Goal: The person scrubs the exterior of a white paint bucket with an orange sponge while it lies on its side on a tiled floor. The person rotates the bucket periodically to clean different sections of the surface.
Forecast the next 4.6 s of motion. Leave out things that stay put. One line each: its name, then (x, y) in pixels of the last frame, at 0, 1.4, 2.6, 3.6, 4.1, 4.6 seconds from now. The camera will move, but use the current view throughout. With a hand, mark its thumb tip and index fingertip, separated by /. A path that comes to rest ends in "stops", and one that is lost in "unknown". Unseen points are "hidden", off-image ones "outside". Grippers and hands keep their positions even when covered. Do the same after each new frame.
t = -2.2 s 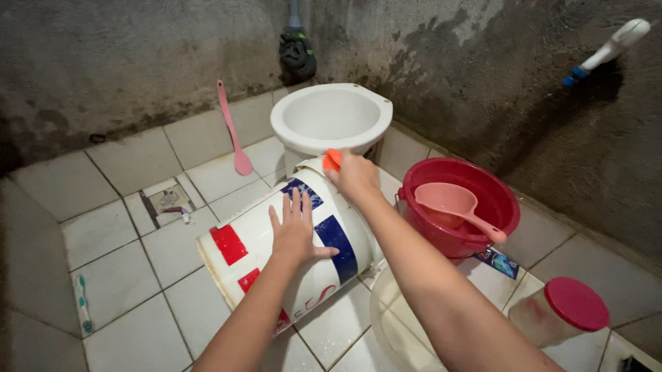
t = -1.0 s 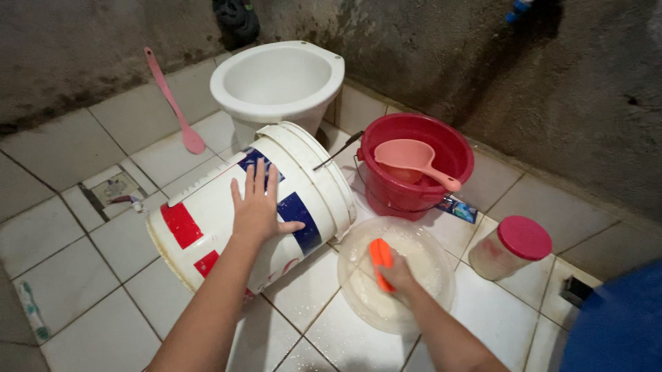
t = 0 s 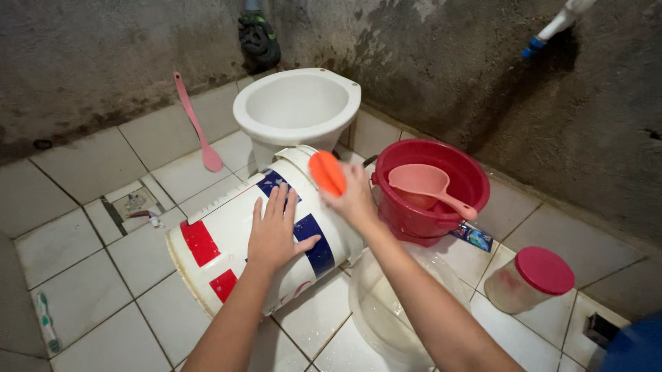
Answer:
white paint bucket with red and blue label: (267, 234) (265, 231) (275, 239) (265, 242) (262, 227) (258, 222)
orange scrubbing sponge: (327, 173) (325, 164) (377, 193) (357, 182) (340, 185) (343, 212)
left hand: (318, 239)/(289, 190) (321, 232)/(291, 185) (342, 210)/(336, 209) (307, 211)/(302, 197) (316, 251)/(307, 196) (320, 262)/(309, 200)
right hand: (324, 188)/(340, 161) (325, 181)/(338, 152) (375, 181)/(375, 182) (344, 189)/(352, 175) (331, 200)/(348, 173) (333, 226)/(350, 203)

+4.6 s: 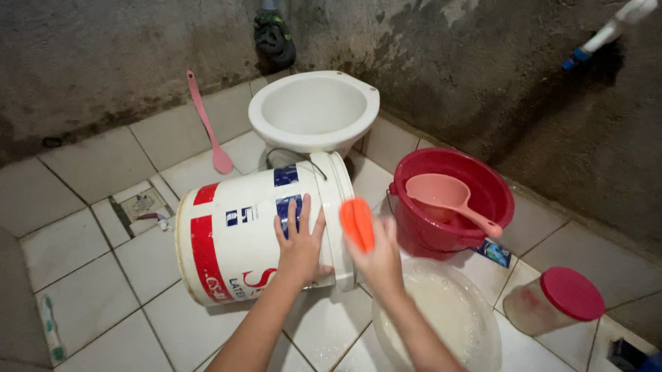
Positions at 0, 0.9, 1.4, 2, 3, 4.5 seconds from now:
white paint bucket with red and blue label: (267, 229) (266, 230) (265, 231) (266, 229) (277, 226) (322, 219)
orange scrubbing sponge: (357, 223) (340, 170) (351, 227) (349, 233) (335, 186) (287, 210)
left hand: (330, 274)/(321, 208) (329, 274)/(321, 208) (329, 274)/(323, 209) (329, 276)/(323, 209) (217, 230)/(184, 247) (287, 256)/(239, 213)
right hand: (346, 237)/(364, 213) (327, 183)/(350, 165) (339, 242)/(362, 214) (339, 246)/(360, 216) (327, 204)/(345, 181) (284, 227)/(302, 198)

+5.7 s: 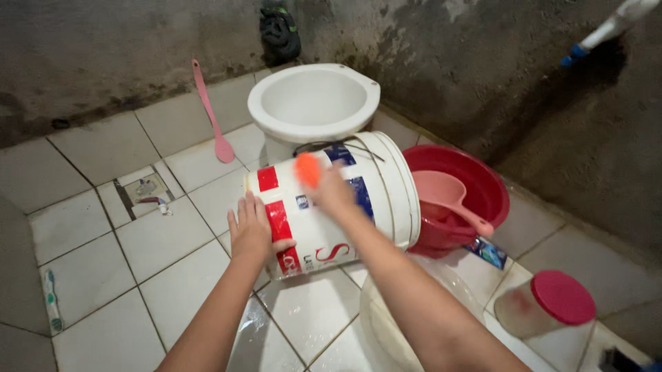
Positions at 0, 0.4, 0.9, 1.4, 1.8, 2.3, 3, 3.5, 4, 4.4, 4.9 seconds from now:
white paint bucket with red and blue label: (333, 205) (334, 205) (338, 201) (346, 206) (342, 202) (340, 203) (342, 203) (342, 202) (340, 203) (342, 203) (334, 208)
orange scrubbing sponge: (308, 170) (265, 185) (265, 183) (252, 200) (247, 196) (262, 189) (259, 190) (263, 184) (254, 195) (266, 178) (355, 160)
left hand: (294, 247)/(253, 197) (291, 248)/(253, 200) (305, 232)/(289, 214) (310, 248)/(309, 221) (306, 247)/(304, 216) (303, 248)/(302, 215) (302, 249)/(302, 214) (302, 247)/(303, 214) (304, 247)/(303, 214) (299, 249)/(302, 215) (290, 254)/(264, 197)
right hand: (304, 186)/(320, 160) (266, 211)/(277, 182) (264, 206)/(274, 175) (262, 220)/(256, 190) (256, 217)/(254, 186) (266, 208)/(267, 170) (267, 209)/(261, 175) (272, 205)/(267, 169) (265, 214)/(264, 187) (270, 198)/(271, 159) (343, 178)/(363, 155)

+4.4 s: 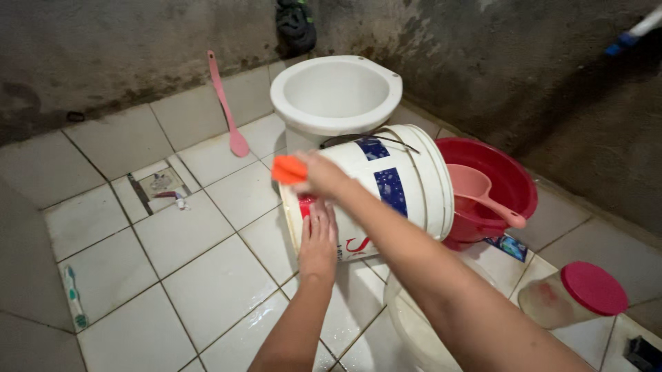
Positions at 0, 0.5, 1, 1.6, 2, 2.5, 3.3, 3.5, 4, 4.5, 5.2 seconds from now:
white paint bucket with red and blue label: (367, 194) (361, 199) (362, 199) (361, 200) (356, 202) (355, 201) (347, 209) (347, 207) (355, 208) stops
orange scrubbing sponge: (290, 170) (380, 151) (372, 183) (348, 202) (416, 167) (435, 167) (375, 156) (338, 167) (359, 159) (360, 167) (300, 193)
left hand: (325, 241)/(327, 207) (317, 246)/(291, 188) (319, 247)/(286, 185) (317, 247)/(283, 188) (310, 222)/(270, 201) (302, 210)/(263, 211) (292, 205)/(269, 185) (290, 207)/(271, 186) (272, 204)/(277, 182) (277, 195)/(277, 182) (277, 195)/(277, 182)
right hand: (295, 190)/(295, 152) (368, 169)/(387, 146) (368, 203)/(383, 174) (347, 224)/(355, 187) (405, 187)/(432, 159) (424, 177)/(443, 170) (370, 174)/(385, 140) (333, 184)/(349, 154) (352, 175)/(370, 152) (356, 184)/(372, 159) (299, 214)/(310, 179)

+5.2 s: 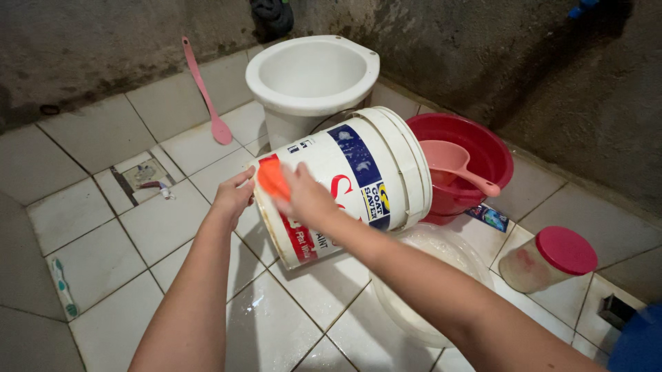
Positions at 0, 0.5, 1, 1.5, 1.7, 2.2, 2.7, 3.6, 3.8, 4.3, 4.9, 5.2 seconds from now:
white paint bucket with red and blue label: (339, 188) (339, 188) (339, 189) (338, 190) (337, 190) (338, 188) (338, 187) (309, 193) (293, 201) (287, 198) stops
orange scrubbing sponge: (274, 179) (285, 176) (338, 171) (318, 180) (356, 150) (324, 188) (321, 161) (385, 136) (367, 135) (342, 141) (353, 127) (333, 105)
left hand: (255, 182)/(256, 169) (253, 181)/(253, 171) (255, 178)/(253, 166) (285, 186)/(263, 167) (287, 185)/(264, 166) (290, 183)/(268, 165) (291, 184)/(270, 164) (233, 182)/(203, 189) (217, 192)/(181, 204) (313, 164)/(299, 147) stops
right hand: (274, 200)/(284, 164) (287, 197)/(294, 163) (335, 190)/(349, 163) (316, 198)/(330, 166) (347, 167)/(369, 142) (322, 205)/(335, 175) (317, 179)/(333, 148) (373, 144)/(397, 138) (356, 145)/(377, 136) (337, 156)/(358, 133) (340, 141)/(355, 121) (324, 118)/(345, 103)

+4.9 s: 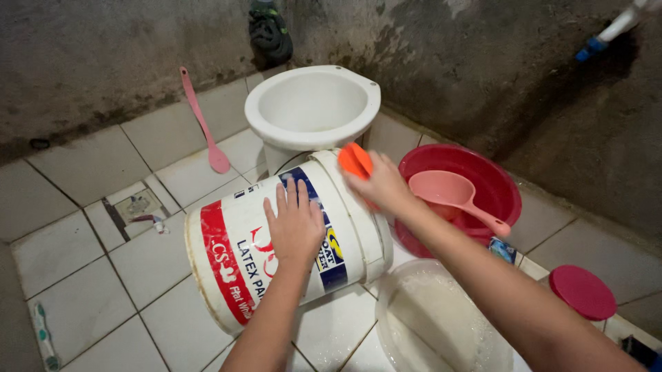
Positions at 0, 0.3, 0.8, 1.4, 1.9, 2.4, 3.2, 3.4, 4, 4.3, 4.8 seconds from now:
orange scrubbing sponge: (356, 164) (335, 140) (345, 156) (355, 217) (354, 162) (350, 150) (338, 160) (294, 195) (321, 191) (336, 220) (327, 224)
left hand: (314, 205)/(298, 183) (313, 205)/(296, 182) (316, 204)/(297, 181) (316, 204)/(297, 182) (316, 204)/(296, 181) (316, 205)/(298, 182) (282, 214)/(265, 189) (259, 219)/(245, 198) stops
right hand: (342, 179)/(358, 157) (325, 154)/(347, 136) (338, 171)/(356, 150) (352, 236)/(364, 196) (347, 178)/(365, 145) (340, 160)/(357, 135) (328, 176)/(346, 151) (289, 215)/(306, 184) (315, 215)/(319, 172) (329, 246)/(321, 211) (319, 245)/(309, 224)

